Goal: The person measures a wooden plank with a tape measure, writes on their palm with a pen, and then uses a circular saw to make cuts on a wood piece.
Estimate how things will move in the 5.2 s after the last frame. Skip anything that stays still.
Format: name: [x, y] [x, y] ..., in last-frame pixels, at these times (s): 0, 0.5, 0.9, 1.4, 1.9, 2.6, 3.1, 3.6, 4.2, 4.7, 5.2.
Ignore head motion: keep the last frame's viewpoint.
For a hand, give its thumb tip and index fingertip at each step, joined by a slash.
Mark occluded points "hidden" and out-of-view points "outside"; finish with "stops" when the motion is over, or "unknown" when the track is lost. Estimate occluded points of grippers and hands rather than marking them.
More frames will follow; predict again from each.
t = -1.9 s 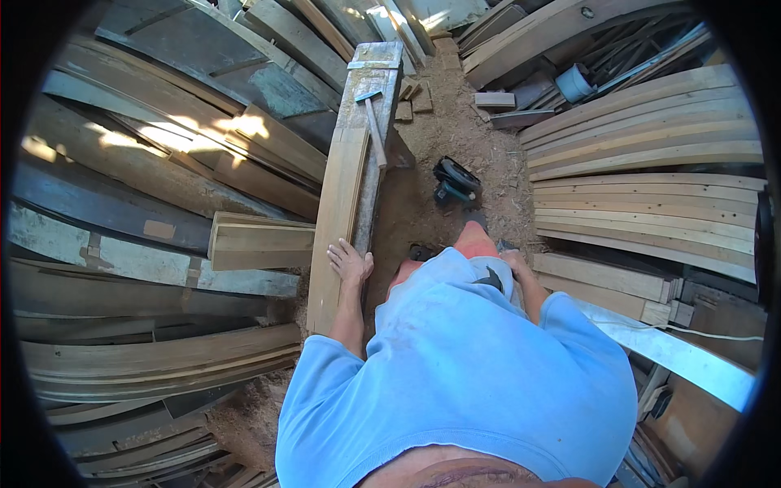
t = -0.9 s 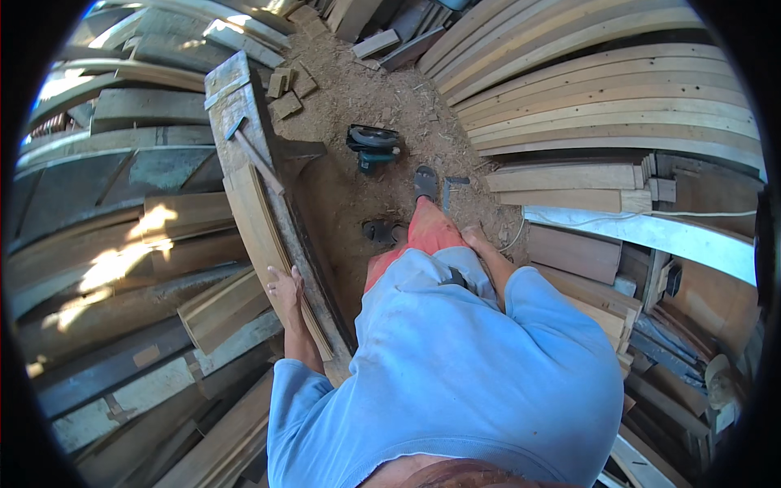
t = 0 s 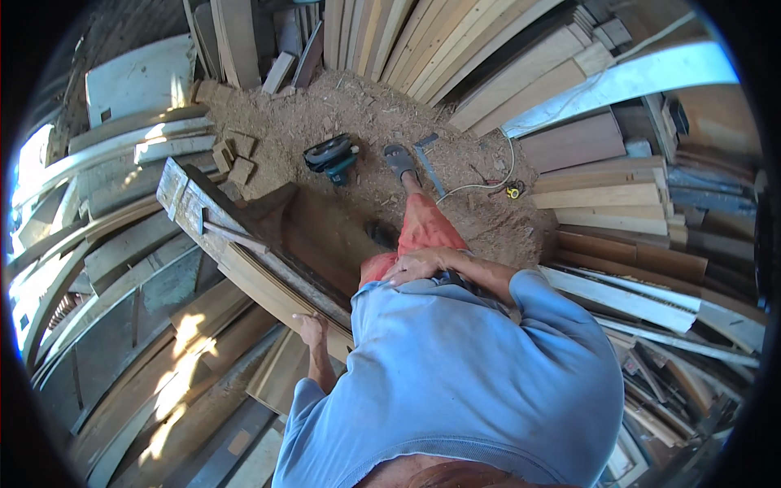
yellow and black tape measure: [514, 190] [514, 190] [514, 190] [514, 190] [514, 190] [485, 213] [438, 247] [364, 244] [275, 240] [280, 282] [285, 289]
left hand: [315, 312]/[291, 314] [316, 309]/[291, 311] [314, 312]/[288, 314] [426, 281]/[402, 273] [415, 270]/[399, 263] [409, 263]/[400, 259] [431, 249]/[435, 248] [361, 249]/[356, 250] [345, 351]/[343, 348] [407, 356]/[413, 364] [392, 355]/[389, 359]
right hand: [400, 274]/[394, 269] [469, 224]/[472, 227] [447, 259]/[451, 256] [503, 247]/[504, 246] [509, 207]/[518, 203] [481, 216]/[483, 211] [435, 257]/[438, 256] [365, 255]/[357, 247] [279, 239]/[275, 233] [286, 290]/[280, 284] [291, 285]/[284, 279]

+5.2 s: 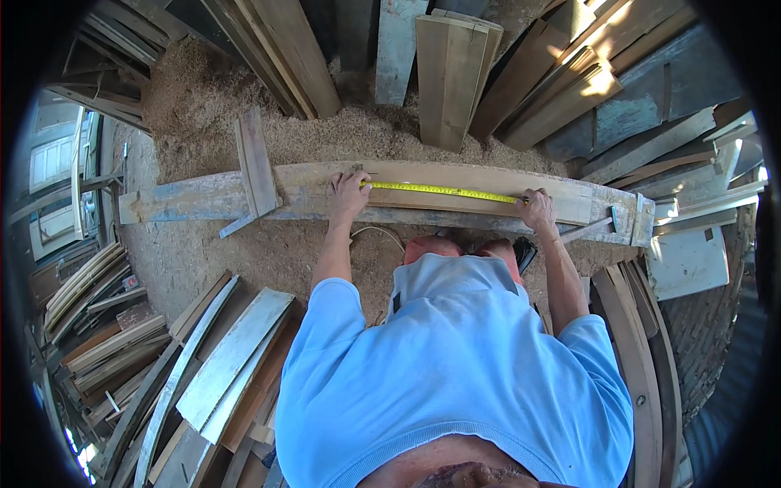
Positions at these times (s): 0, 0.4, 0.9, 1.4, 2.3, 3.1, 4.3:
yellow and black tape measure: [524, 201] [523, 199] [525, 200] [525, 200] [589, 210] stops
left hand: [367, 188]/[365, 179] [366, 184]/[365, 180] [368, 184]/[366, 180] [366, 184]/[364, 178] [341, 189]/[335, 185] stops
right hand: [517, 203]/[524, 198] [517, 202]/[524, 198] [518, 202]/[525, 198] [516, 202]/[524, 198] [585, 211]/[591, 205] stops

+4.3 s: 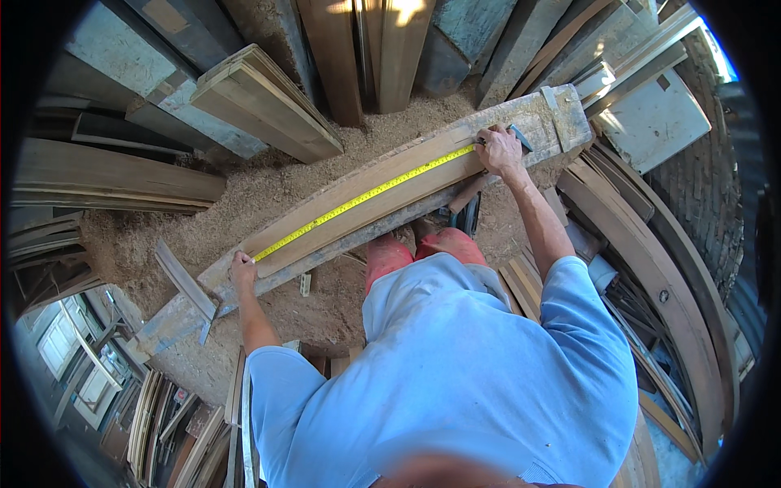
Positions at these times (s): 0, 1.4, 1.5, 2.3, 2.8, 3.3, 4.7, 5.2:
yellow and black tape measure: [482, 144] [481, 144] [482, 145] [482, 145] [483, 145] [428, 180] [437, 175] [437, 175]
left hand: [253, 261]/[248, 263] [252, 260]/[248, 261] [251, 260]/[248, 262] [251, 260]/[246, 261] [253, 259]/[250, 259] [389, 214]/[381, 206] [351, 224]/[341, 175] [330, 190]/[325, 161]
right hand: [479, 148]/[481, 139] [478, 149]/[480, 138] [478, 149]/[480, 138] [478, 149]/[480, 137] [478, 149]/[481, 138] [428, 181]/[429, 167] [364, 281]/[366, 279] [404, 309]/[399, 306]

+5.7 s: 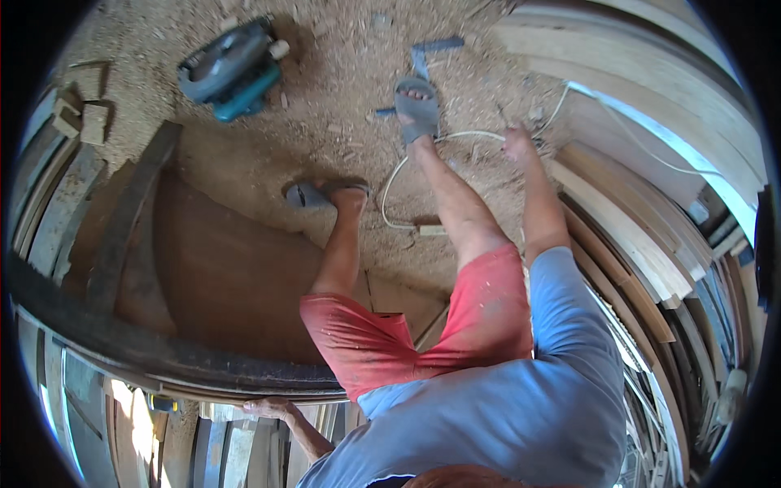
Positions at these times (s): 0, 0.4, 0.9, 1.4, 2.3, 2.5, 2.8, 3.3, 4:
dark pen: [525, 181] [525, 181] [525, 181] [331, 96] outside outside outside outside outside
left hand: [243, 405]/[234, 400] [247, 407]/[241, 409] [257, 387]/[241, 393] [259, 408]/[244, 407] outside outside outside unknown
right hand: [504, 132]/[510, 121] [490, 120]/[488, 122] [409, 127]/[409, 112] [353, 87]/[348, 80] outside outside outside outside outside

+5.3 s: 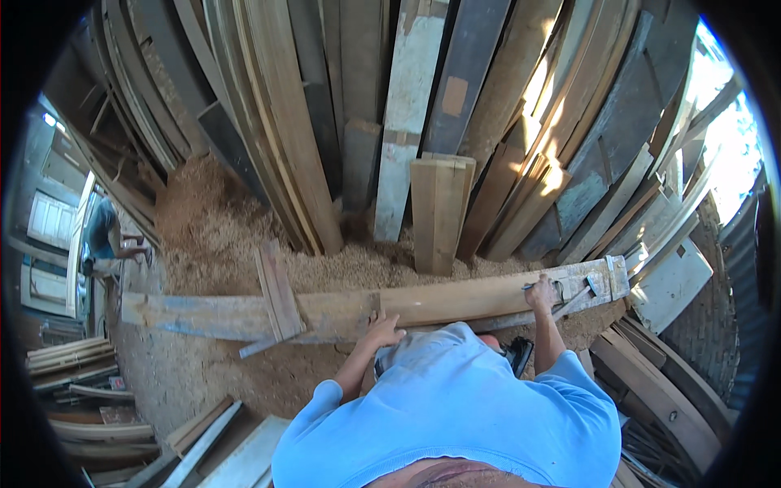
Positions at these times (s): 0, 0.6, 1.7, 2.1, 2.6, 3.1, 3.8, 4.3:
yellow and black tape measure: hidden [540, 298] [539, 298] [472, 271] [384, 270] [400, 250] [410, 229] [410, 220]
dark pen: [535, 285] [546, 287] [536, 292] [473, 267] [448, 263] [419, 259] [428, 245] [427, 237]
long wide light-brown plank: [290, 116] [290, 116] [290, 116] [290, 116] [290, 116] [290, 116] [285, 86] [286, 84]
left hand: [405, 333]/[397, 314] [425, 323]/[409, 307] [433, 309]/[414, 306] [425, 292]/[419, 286] [388, 276]/[386, 274] [358, 231]/[356, 233] [280, 87]/[255, 85] [285, 74]/[258, 72]
right hand: [530, 287]/[543, 279] [541, 285]/[558, 280] [528, 295]/[548, 287] [465, 269]/[467, 265] [381, 280]/[390, 273] [402, 266]/[407, 253] [415, 243]/[415, 232] [413, 233]/[413, 223]

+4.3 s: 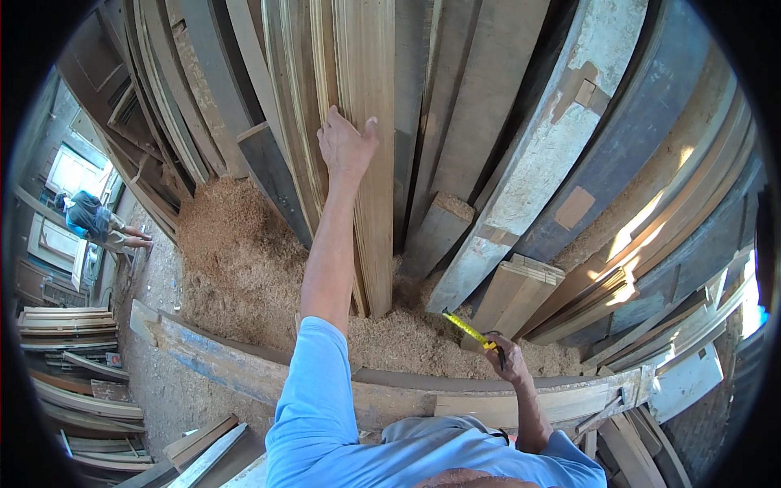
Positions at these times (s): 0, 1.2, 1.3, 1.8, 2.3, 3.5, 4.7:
yellow and black tape measure: [493, 346] [511, 337] [517, 335] [580, 331] [506, 421] [512, 208] [464, 169]
dark pen: [502, 357] [519, 352] [526, 350] [592, 359] [533, 458] [538, 272] [504, 232]
long wide light-brown plank: [369, 140] [360, 124] [356, 127] [217, 210] [149, 403] [134, 300] [122, 267]
left hand: [370, 124]/[328, 111] [358, 118]/[334, 106] [354, 136]/[332, 116] [273, 273]/[214, 217] [261, 360]/[160, 342] [265, 341]/[154, 299] [251, 321]/[142, 277]
right hand: [488, 351]/[489, 339] [507, 342]/[507, 330] [513, 341]/[515, 327] [565, 346]/[574, 318] [489, 444]/[465, 433] [477, 248]/[446, 162] [436, 210]/[388, 124]

